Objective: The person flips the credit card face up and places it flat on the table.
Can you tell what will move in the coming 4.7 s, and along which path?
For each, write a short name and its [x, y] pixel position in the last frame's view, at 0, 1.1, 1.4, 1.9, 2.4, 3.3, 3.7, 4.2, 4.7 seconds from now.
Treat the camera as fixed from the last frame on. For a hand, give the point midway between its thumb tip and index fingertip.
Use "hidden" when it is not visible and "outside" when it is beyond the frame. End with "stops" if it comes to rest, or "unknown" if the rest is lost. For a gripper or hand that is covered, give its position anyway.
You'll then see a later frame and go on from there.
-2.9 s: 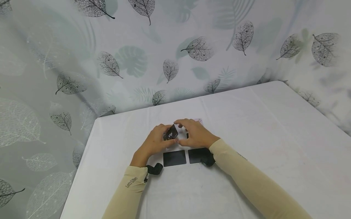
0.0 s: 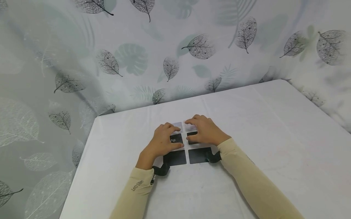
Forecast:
black VIP card: [174, 139] [163, 140] stops
left hand: [183, 138] [194, 141] [194, 140] [193, 141] [193, 141] [193, 139] [193, 137] [192, 136] [191, 133]
right hand: [187, 131] [197, 133] [201, 135] [203, 136] [202, 137] [201, 135] [201, 134] [199, 135] [198, 135]

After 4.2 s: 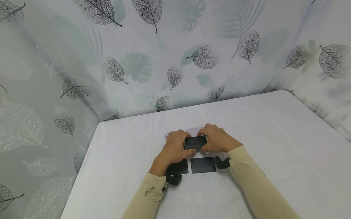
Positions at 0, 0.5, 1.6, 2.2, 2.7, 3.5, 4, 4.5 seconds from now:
black VIP card: [196, 142] [195, 141] [196, 139] [196, 138] [196, 139] [197, 135] [199, 139] [199, 141]
left hand: [194, 144] [194, 141] [194, 138] [196, 136] [198, 140] [196, 142] stops

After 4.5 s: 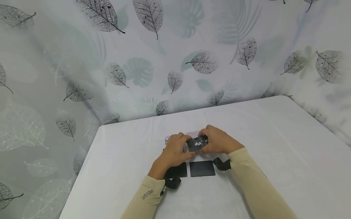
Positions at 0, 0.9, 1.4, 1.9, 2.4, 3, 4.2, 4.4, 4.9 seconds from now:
black VIP card: [197, 143] [196, 151] [198, 155] [200, 157] [205, 159] stops
left hand: [194, 146] [195, 149] [194, 150] [190, 153] [183, 173] [183, 172] [178, 160] stops
right hand: [203, 145] [202, 149] [202, 150] [203, 151] [200, 150] [194, 153] [180, 166] stops

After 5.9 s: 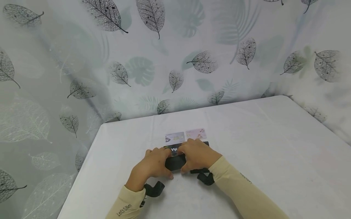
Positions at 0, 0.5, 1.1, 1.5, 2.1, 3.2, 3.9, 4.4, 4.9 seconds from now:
left hand: [174, 170] [173, 168] [170, 159] [172, 159] [174, 160] [178, 159] [178, 158] [179, 161] [178, 163]
right hand: [182, 165] [182, 166] [179, 163] [178, 162] [177, 162] [176, 163] [179, 154] [179, 157] [182, 159]

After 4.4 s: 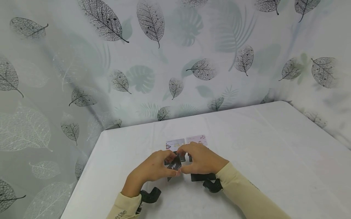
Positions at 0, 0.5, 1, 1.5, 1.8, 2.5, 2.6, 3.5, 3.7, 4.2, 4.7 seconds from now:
black VIP card: [174, 166] [174, 167] [175, 166] [175, 166] [175, 167] [177, 170] [177, 170] [178, 171] [178, 171] [177, 173] [176, 175]
left hand: [180, 168] [178, 170] [174, 171] [172, 172] [172, 173] [173, 175] stops
right hand: [179, 164] [183, 165] [185, 165] [186, 166] [185, 167] [186, 171] stops

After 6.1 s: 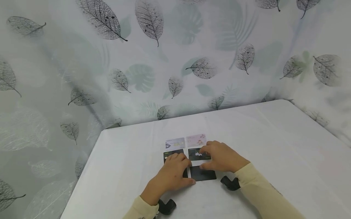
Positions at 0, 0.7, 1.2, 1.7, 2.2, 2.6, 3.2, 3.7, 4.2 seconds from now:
black VIP card: [203, 173] [202, 173] [203, 173] [201, 172] [202, 170] [201, 169] [199, 169] stops
left hand: [194, 175] [193, 174] [194, 174] [193, 175] [196, 174] [196, 171] [196, 171] [196, 169] [197, 167]
right hand: [202, 161] [203, 165] [205, 170] [207, 173] [208, 171] [207, 171] [206, 172] stops

